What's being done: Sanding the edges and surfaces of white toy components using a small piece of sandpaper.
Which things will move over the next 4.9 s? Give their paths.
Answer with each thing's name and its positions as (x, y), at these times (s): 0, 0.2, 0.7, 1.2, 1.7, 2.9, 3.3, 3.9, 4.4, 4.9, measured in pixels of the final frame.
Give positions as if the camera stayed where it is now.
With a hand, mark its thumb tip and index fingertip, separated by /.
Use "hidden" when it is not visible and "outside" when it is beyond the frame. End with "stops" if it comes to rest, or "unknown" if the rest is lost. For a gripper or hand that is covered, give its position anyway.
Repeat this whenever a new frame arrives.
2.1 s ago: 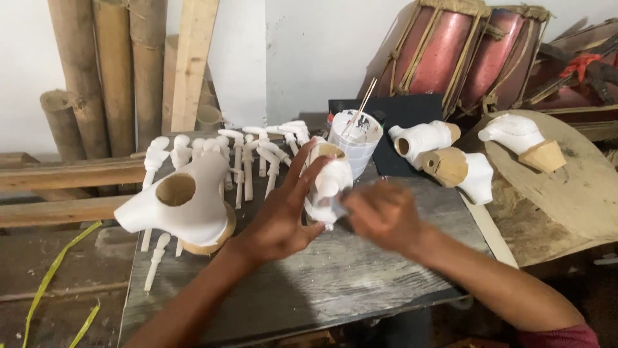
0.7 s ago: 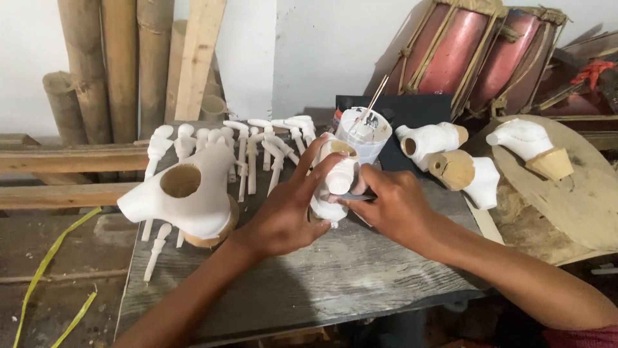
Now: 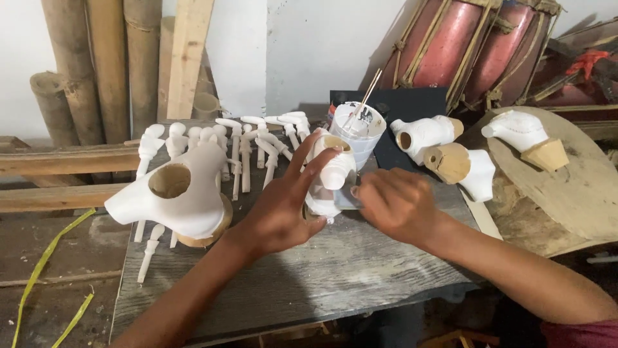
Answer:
small gray piece of sandpaper: (346, 197) (357, 198) (359, 198) (353, 196) (349, 195) (359, 191) (347, 201) (344, 197) (337, 199) (345, 198)
right hand: (357, 184)/(371, 198) (335, 201)/(368, 198) (346, 199)/(350, 191) (349, 194)/(367, 198) (346, 199)/(365, 194) (349, 183)/(365, 192) (333, 200)/(355, 193) (354, 189)/(368, 210) (351, 188)/(359, 205) (333, 197)/(357, 193)

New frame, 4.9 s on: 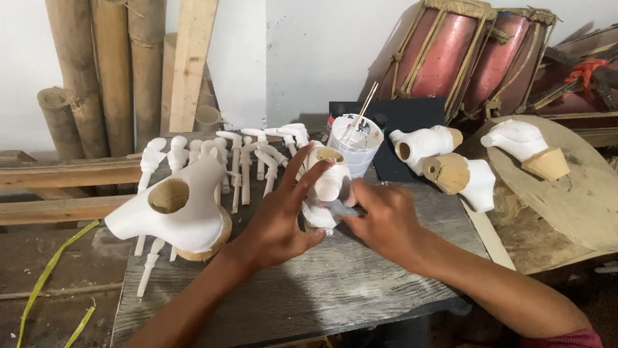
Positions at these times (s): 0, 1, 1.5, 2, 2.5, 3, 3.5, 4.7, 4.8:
small gray piece of sandpaper: (342, 209) (352, 207) (346, 207) (339, 214) (341, 213) (338, 214) (341, 216) (368, 204) (374, 201)
left hand: (324, 233)/(330, 162) (326, 235)/(330, 162) (323, 234)/(326, 161) (325, 236)/(328, 164) (323, 233)/(327, 167) (321, 234)/(328, 164) (322, 233)/(328, 162) (322, 211)/(333, 169) (322, 207)/(337, 169)
right hand: (331, 209)/(354, 204) (351, 196)/(331, 190) (335, 205)/(357, 209) (336, 207)/(336, 205) (329, 204)/(324, 202) (346, 215)/(344, 211) (345, 211)/(356, 210) (361, 195)/(369, 204) (365, 201)/(386, 198)

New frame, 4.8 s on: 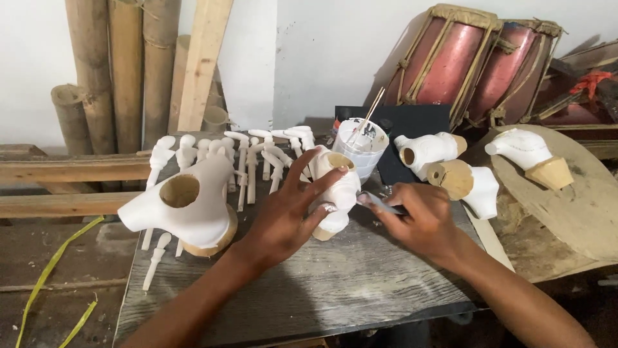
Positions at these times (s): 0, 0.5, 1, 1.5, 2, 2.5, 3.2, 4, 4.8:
small gray piece of sandpaper: (379, 203) (372, 221) (372, 225) (380, 225) (376, 211) (376, 226) (345, 211) (333, 221) (343, 220)
left hand: (328, 207)/(343, 170) (340, 223)/(323, 153) (339, 226)/(297, 153) (332, 225)/(298, 157) (331, 220)/(315, 143) (332, 229)/(309, 147) (339, 226)/(324, 144) (338, 220)/(325, 145) (340, 219)/(325, 145)
right hand: (370, 203)/(390, 200) (365, 216)/(361, 192) (364, 206)/(351, 192) (377, 208)/(363, 197) (377, 195)/(361, 184) (374, 228)/(377, 220) (352, 204)/(354, 209) (339, 217)/(340, 218) (346, 207)/(351, 217)

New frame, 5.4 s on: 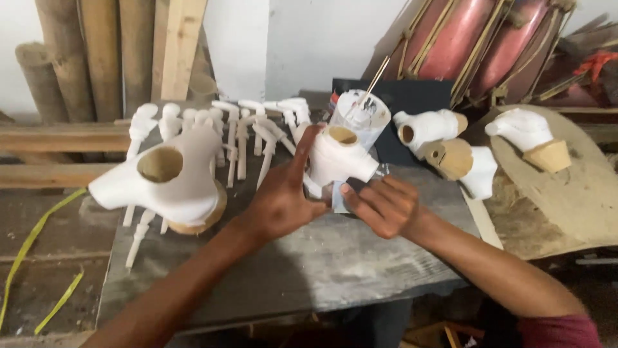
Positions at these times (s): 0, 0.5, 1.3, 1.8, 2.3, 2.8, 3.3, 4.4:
white wooden puppet torso: (338, 160) (336, 161) (339, 164) (341, 166) (343, 164) (345, 168) (347, 168) (350, 169)
small gray piece of sandpaper: (340, 198) (341, 200) (372, 210) (385, 190) (394, 181) (403, 184) (403, 186) (349, 204)
left hand: (333, 204)/(322, 123) (336, 200)/(324, 122) (335, 200)/(321, 126) (328, 194)/(328, 129) (313, 187)/(326, 134) (305, 181)/(339, 149) (299, 163)/(342, 154) (322, 184)/(329, 159)
right hand: (348, 185)/(349, 196) (344, 184)/(355, 201) (381, 211)/(371, 198) (375, 185)/(376, 157) (379, 171)/(381, 150) (389, 176)/(390, 159) (389, 178)/(390, 161) (352, 208)/(351, 196)

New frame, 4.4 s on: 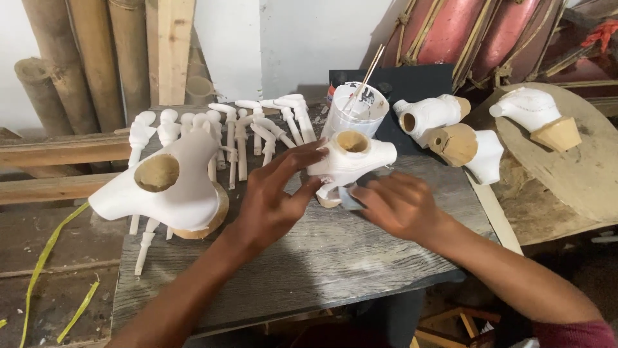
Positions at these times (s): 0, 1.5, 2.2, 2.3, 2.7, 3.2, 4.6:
small gray piece of sandpaper: (349, 198) (388, 184) (381, 159) (378, 159) (377, 156) (381, 168) (387, 146)
left hand: (319, 180)/(324, 155) (333, 201)/(335, 150) (334, 190)/(342, 161) (334, 188)/(341, 160) (335, 186)/(339, 154) (345, 186)/(338, 152) (344, 187)/(344, 163)
right hand: (352, 203)/(351, 191) (366, 170)/(379, 171) (365, 151)/(368, 147) (358, 153)/(364, 148) (357, 154)/(363, 152) (357, 169)/(364, 172) (365, 144)/(370, 165)

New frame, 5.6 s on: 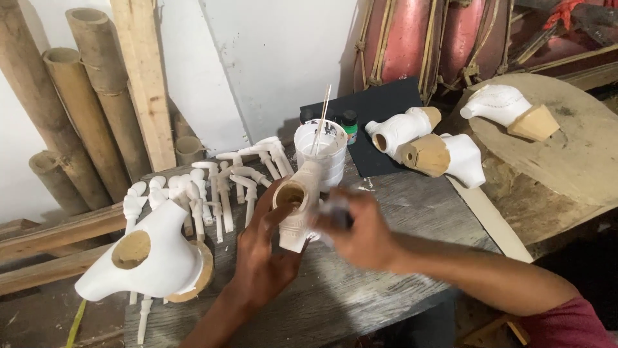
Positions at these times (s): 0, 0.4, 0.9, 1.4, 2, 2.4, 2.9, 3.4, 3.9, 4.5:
small gray piece of sandpaper: (333, 213) (340, 183) (341, 177) (338, 174) (337, 194) (336, 198) (337, 206) (337, 212) (343, 217) (342, 220)
left hand: (301, 228)/(291, 203) (304, 229)/(291, 205) (311, 232)/(292, 207) (307, 228)/(291, 203) (308, 224)/(292, 202) (309, 226)/(292, 198) (315, 230)/(262, 177) (315, 234)/(286, 184) (309, 230)/(292, 182) (310, 227)/(290, 182)
right hand: (308, 219)/(311, 227) (321, 189)/(324, 208) (319, 179)/(316, 189) (318, 181)/(317, 191) (316, 196)/(318, 210) (315, 203)/(315, 214) (314, 211)/(323, 213) (315, 223)/(324, 226) (317, 225)/(330, 230) (316, 224)/(347, 230)

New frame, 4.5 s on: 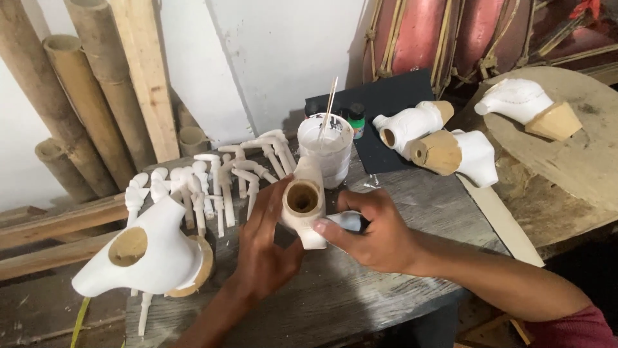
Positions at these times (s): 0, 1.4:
small gray piece of sandpaper: (345, 221) (317, 223)
right hand: (317, 225)/(350, 231) (296, 246)/(333, 240)

